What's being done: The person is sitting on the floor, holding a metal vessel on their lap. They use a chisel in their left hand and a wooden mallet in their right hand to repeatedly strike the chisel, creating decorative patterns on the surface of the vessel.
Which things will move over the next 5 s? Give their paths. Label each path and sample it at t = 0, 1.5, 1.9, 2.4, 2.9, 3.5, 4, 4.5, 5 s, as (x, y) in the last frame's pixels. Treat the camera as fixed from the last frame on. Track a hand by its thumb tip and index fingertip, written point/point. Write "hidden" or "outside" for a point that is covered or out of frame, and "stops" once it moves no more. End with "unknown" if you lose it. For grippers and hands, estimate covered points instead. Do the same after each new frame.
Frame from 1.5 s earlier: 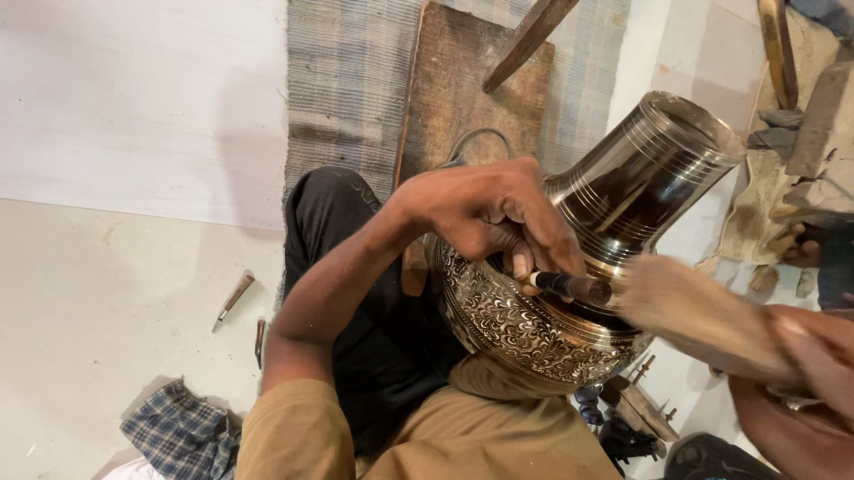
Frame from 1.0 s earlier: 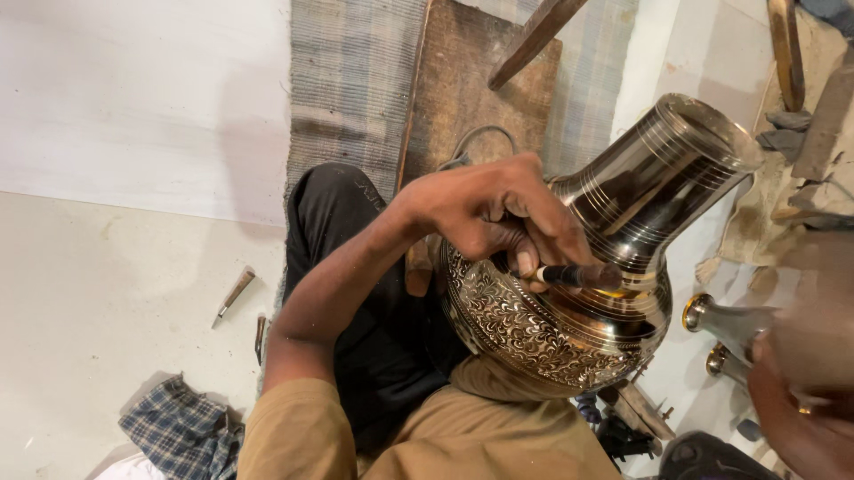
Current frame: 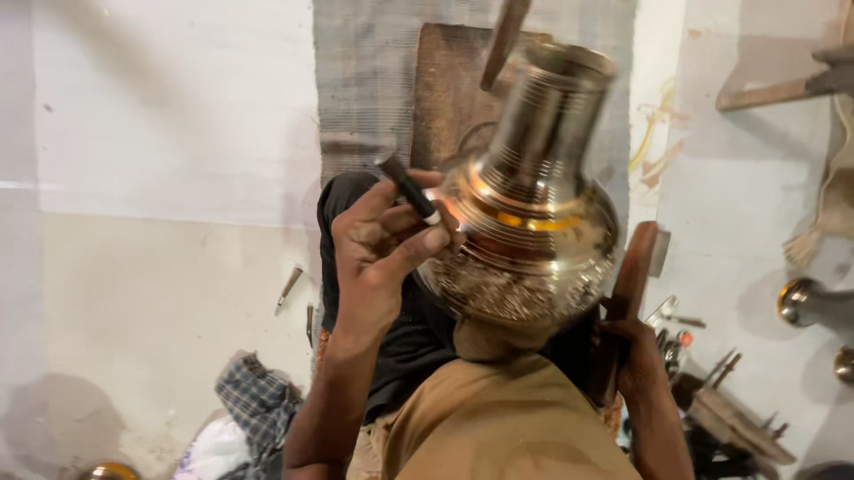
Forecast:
large engraved brass vase: (523, 227) (526, 249) (528, 248) (536, 244) (530, 246) (521, 244) stops
small black-handled chisel: (415, 195) (569, 182) (564, 183) (575, 185) (584, 185) (565, 180) (563, 191) (576, 189) (560, 195)
flat wooden mallet: (624, 313) (644, 153) (667, 131) (642, 153) (654, 144) (634, 151) (700, 118) (660, 127) (621, 156)
left hand: (443, 229)/(440, 178) (547, 229)/(560, 163) (543, 235)/(557, 163) (548, 236)/(573, 172) (550, 225)/(587, 174) (541, 229)/(556, 166) (530, 239)/(555, 170) (540, 231)/(574, 174) (526, 238)/(551, 180)
right hand: (605, 322)/(604, 308) (696, 208)/(683, 142) (703, 196)/(690, 116) (698, 203)/(684, 125) (674, 217)/(676, 143) (678, 210)/(660, 141) (699, 202)/(697, 125) (667, 210)/(674, 138) (677, 210)/(662, 140)

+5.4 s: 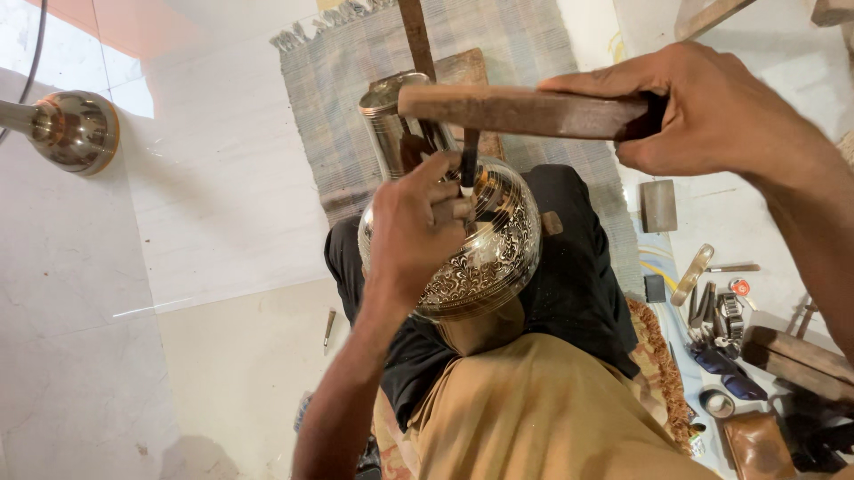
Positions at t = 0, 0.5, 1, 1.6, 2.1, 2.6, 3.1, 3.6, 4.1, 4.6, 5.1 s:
small black-handled chisel: (468, 168) (473, 170) (457, 185) (467, 180) (456, 186) (464, 186) (462, 187) (454, 194) (468, 190) (447, 193) (465, 192)
flat wooden mallet: (531, 112) (554, 69) (511, 109) (529, 127) (519, 82) (533, 77) (521, 111) (547, 93) (556, 146) (550, 65) (552, 111)
left hand: (448, 215)/(463, 164) (449, 221)/(466, 157) (443, 231)/(447, 180) (436, 225)/(463, 163) (438, 224)/(447, 176) (439, 227)/(460, 179) (434, 233)/(452, 179) (435, 234)/(445, 191) (439, 230)/(458, 183) (429, 234)/(437, 188) (430, 232)/(458, 182)
right hand: (624, 151)/(557, 91) (611, 157)/(563, 99) (599, 143)/(542, 88) (610, 166)/(568, 92) (587, 151)/(529, 78) (592, 160)/(559, 80) (593, 163)/(544, 93) (625, 167)/(565, 117) (621, 181)/(593, 119) (629, 163)/(571, 108) (591, 170)/(572, 87)

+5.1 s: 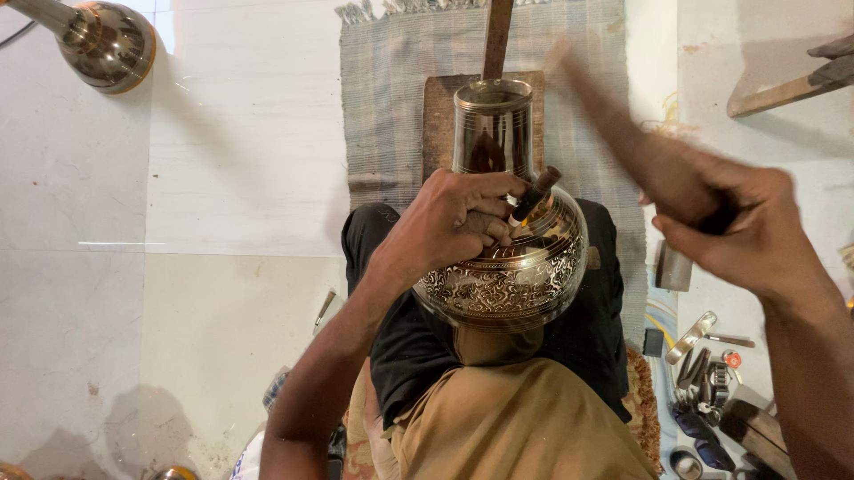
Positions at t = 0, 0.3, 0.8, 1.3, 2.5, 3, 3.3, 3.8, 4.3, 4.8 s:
small black-handled chisel: (530, 201) (523, 196) (514, 197) (532, 195) (529, 201) (515, 189) (506, 194) (530, 202) (515, 197) (526, 199)
flat wooden mallet: (640, 147) (631, 142) (621, 150) (669, 143) (623, 176) (643, 103) (600, 158) (676, 137) (663, 96) (671, 118)
left hand: (481, 232)/(526, 190) (475, 233)/(514, 188) (476, 223)/(506, 188) (474, 220)/(524, 182) (479, 221)/(524, 190) (472, 231)/(505, 181) (465, 243)/(495, 197) (480, 226)/(525, 195) (479, 223)/(509, 193) (462, 218)/(518, 193)
right hand: (660, 212)/(670, 130) (660, 203)/(649, 125) (661, 211)/(624, 136) (661, 229)/(664, 154) (668, 222)/(670, 161) (659, 198)/(652, 115) (694, 220)/(644, 142) (662, 217)/(684, 125) (666, 208)/(644, 130) (661, 208)/(677, 107)

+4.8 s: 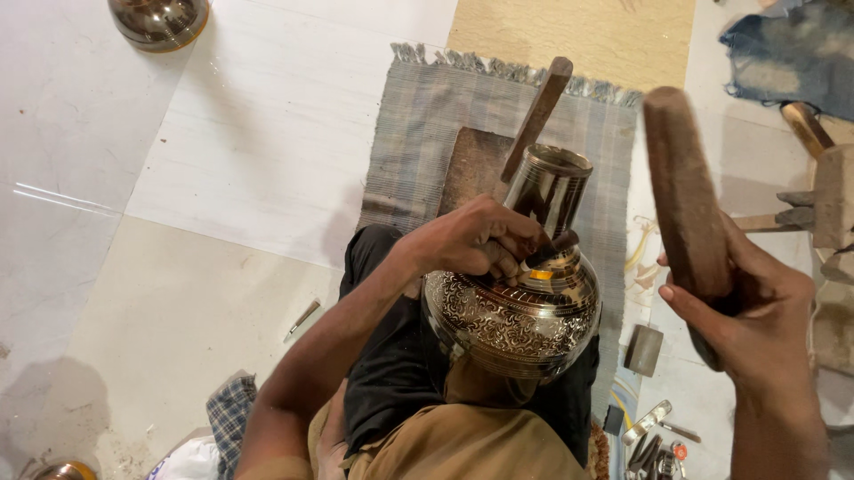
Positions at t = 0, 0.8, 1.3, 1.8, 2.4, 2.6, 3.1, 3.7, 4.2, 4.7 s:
large engraved brass vase: (520, 288) (522, 286) (525, 288) (527, 287) (526, 287) (527, 288) (541, 284) stops
small black-handled chisel: (546, 252) (528, 240) (547, 249) (541, 246) (544, 249) (541, 256) (535, 248) (549, 256) (550, 252) (557, 254)
flat wooden mallet: (689, 220) (654, 218) (693, 234) (677, 241) (702, 241) (648, 278) (713, 240) (750, 243) (680, 274) (780, 242)
left hand: (482, 252)/(540, 244) (491, 257)/(524, 231) (491, 244)/(546, 233) (484, 254)/(538, 231) (501, 249)/(548, 235) (504, 256)/(547, 241) (502, 254)/(540, 237) (503, 244)/(557, 241) (508, 246)/(554, 232) (519, 253)/(563, 244)
right hand: (664, 290)/(695, 212) (659, 287)/(649, 216) (666, 300)/(695, 232) (678, 300)/(689, 234) (677, 310)/(694, 240) (674, 323)/(691, 269) (691, 322)/(700, 257) (696, 332)/(710, 293) (712, 327)/(717, 289) (747, 347)/(755, 329)

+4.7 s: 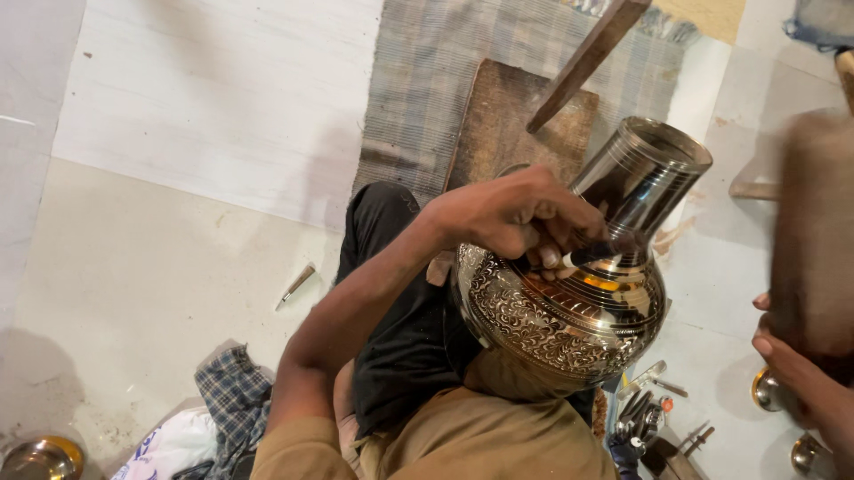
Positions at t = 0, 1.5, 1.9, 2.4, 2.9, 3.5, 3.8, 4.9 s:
small black-handled chisel: (591, 252) (595, 258) (582, 252) (590, 250) (588, 253) (586, 243) (578, 244) (575, 243)
flat wooden mallet: (814, 240) (790, 303) (791, 267) (796, 263) (764, 289) (842, 268) (728, 281) (728, 275)
left hand: (543, 243)/(602, 243) (555, 263)/(602, 245) (538, 259)/(587, 240) (544, 245)/(597, 245) (550, 259)/(595, 244) (538, 255)/(585, 229) (539, 259)/(583, 238) (545, 252)/(580, 227)
right hand: (750, 342)/(761, 324) (755, 350)/(764, 324) (750, 363)/(766, 300) (753, 346)/(770, 299) (749, 356)/(757, 307) (755, 349)/(768, 288) (753, 355)/(766, 281) (767, 344)/(788, 288)

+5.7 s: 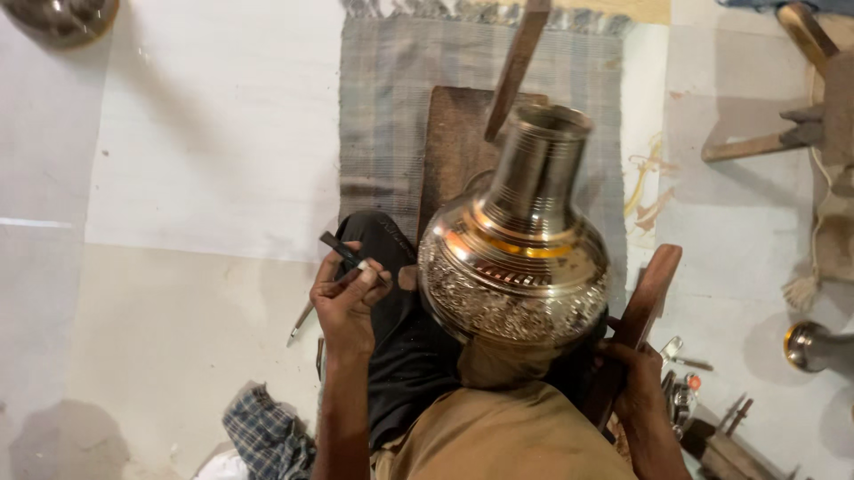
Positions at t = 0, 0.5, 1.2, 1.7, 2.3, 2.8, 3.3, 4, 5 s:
large engraved brass vase: (515, 253) (506, 256) (501, 265) (487, 265) (485, 261) (487, 258) (490, 284) (562, 304) (564, 299)
small black-handled chisel: (347, 255) (409, 128) (459, 122) (408, 136) (415, 122) (383, 131) (606, 260) (629, 267) (621, 265)
flat wooden mallet: (634, 331) (605, 352) (540, 384) (562, 342) (598, 370) (579, 335) (555, 344) (646, 291) (756, 247)
left hand: (372, 266)/(359, 240) (426, 148)/(421, 114) (465, 155)/(475, 107) (429, 164)/(420, 125) (421, 154)/(428, 114) (406, 165)/(393, 127) (589, 301)/(610, 247) (585, 289)/(632, 249) (576, 293)/(629, 243)
right hand: (605, 344)/(609, 321) (583, 407)/(584, 391) (544, 430)/(545, 406) (531, 368)/(535, 349) (543, 394)/(554, 367) (538, 365)/(540, 343) (519, 379)/(521, 361) (668, 367)/(678, 295) (766, 334)/(776, 253)

